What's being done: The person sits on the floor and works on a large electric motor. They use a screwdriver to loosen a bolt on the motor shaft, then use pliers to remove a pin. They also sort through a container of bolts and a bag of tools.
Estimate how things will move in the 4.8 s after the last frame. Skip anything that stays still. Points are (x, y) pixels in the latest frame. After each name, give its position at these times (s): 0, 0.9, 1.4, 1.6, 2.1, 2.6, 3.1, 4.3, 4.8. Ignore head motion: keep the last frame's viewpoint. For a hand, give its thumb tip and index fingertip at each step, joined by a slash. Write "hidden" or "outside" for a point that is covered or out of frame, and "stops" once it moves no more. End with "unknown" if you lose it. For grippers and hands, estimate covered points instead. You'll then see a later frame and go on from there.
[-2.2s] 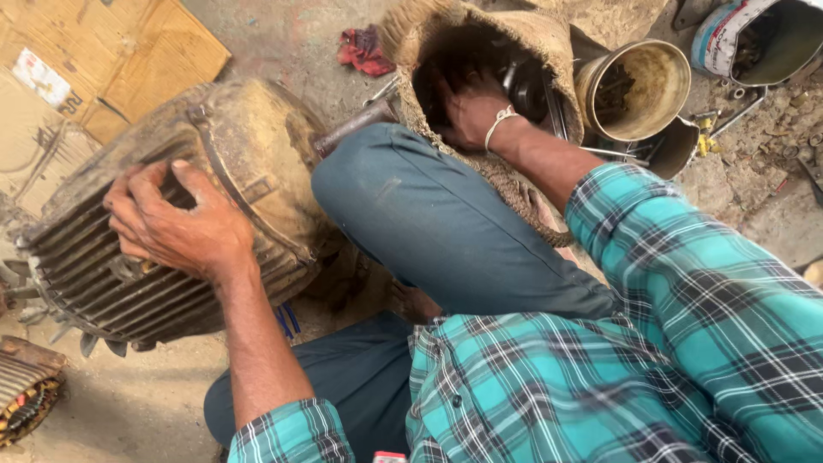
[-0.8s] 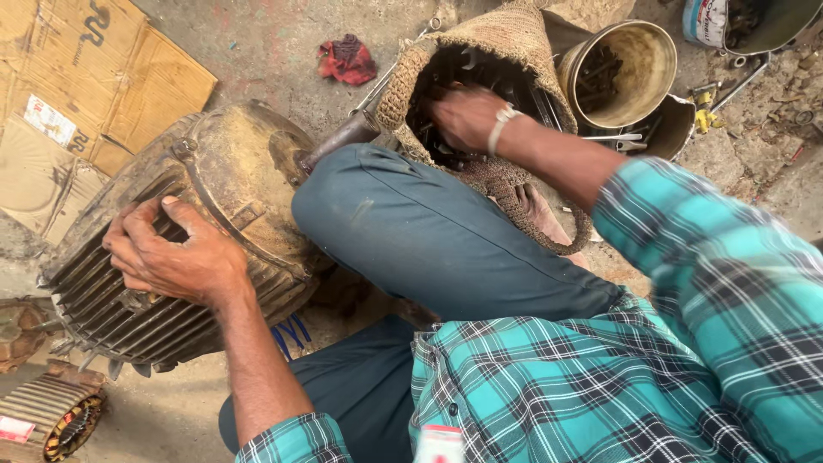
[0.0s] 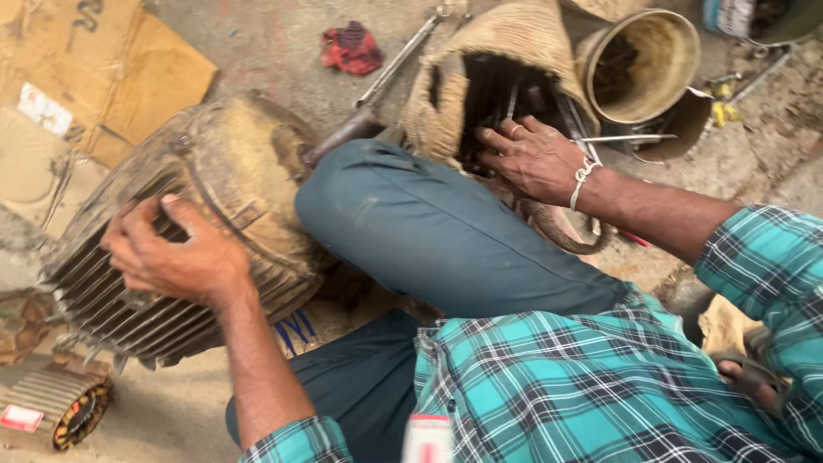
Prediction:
burlap tool bag: (495, 93) (486, 88) (473, 102) (474, 91) (489, 73) (488, 83) (485, 80) (458, 82) (458, 82)
left hand: (172, 205)/(161, 207) (168, 205)/(154, 204) (164, 223)/(152, 229) (165, 220)/(152, 226) (164, 218)/(151, 224) (170, 219)/(134, 222) (170, 217)/(159, 218) (167, 217)/(160, 219) (163, 211)/(152, 216)
right hand: (500, 171)/(488, 159) (467, 88)/(477, 48) (442, 165)/(432, 151) (466, 120)/(465, 97) (462, 100)/(467, 90) (474, 80)/(484, 46) (465, 129)/(448, 108) (439, 155)/(416, 139) (470, 80)/(471, 61)

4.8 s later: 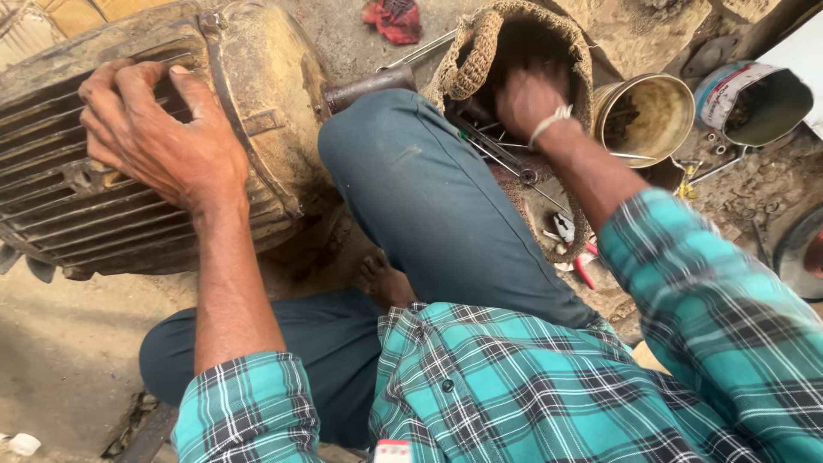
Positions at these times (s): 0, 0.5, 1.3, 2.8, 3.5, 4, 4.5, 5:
burlap tool bag: (514, 90) (514, 90) (514, 90) (492, 56) outside outside stops
red rag: (392, 19) (392, 19) (392, 19) (392, 19) (392, 19) (392, 19) (395, 28) outside
L-shaped steel socket wrench: (419, 51) (419, 51) (419, 51) (419, 51) (419, 51) (419, 51) (409, 38) outside
left hand: (178, 81)/(164, 80) (179, 78)/(164, 75) (182, 86)/(168, 79) (172, 78)/(153, 83) (199, 88)/(179, 88) (197, 87)/(179, 88) (203, 87)/(183, 91) (210, 87)/(192, 94)
right hand: (507, 98)/(513, 82) (487, 153)/(485, 127) (602, 186)/(598, 175) (469, 23)/outside outside unknown

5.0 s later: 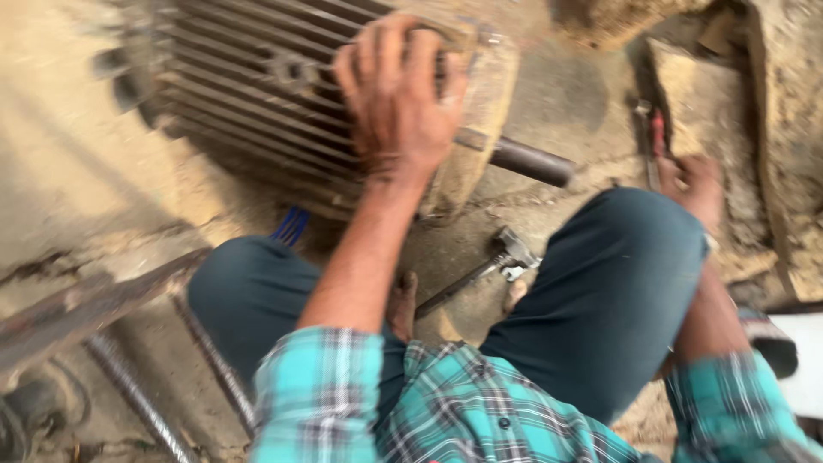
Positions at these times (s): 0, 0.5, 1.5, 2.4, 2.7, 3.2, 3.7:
large ribbed electric motor: (321, 87) (334, 89) (315, 82) (296, 39) (253, 66) stops
L-shaped steel socket wrench: (647, 148) (649, 108) stops
left hand: (451, 60)/(430, 52) (463, 57)/(440, 29) (262, 181)/(257, 193) (337, 223)/(336, 204) (214, 330)/(214, 320) (94, 458)/(155, 450) outside
right hand: (663, 168)/(670, 164) (772, 162)/(740, 165) (542, 131)/(563, 123) outside (437, 156)/(443, 140) (452, 191)/(470, 203) (522, 232)/(519, 224)

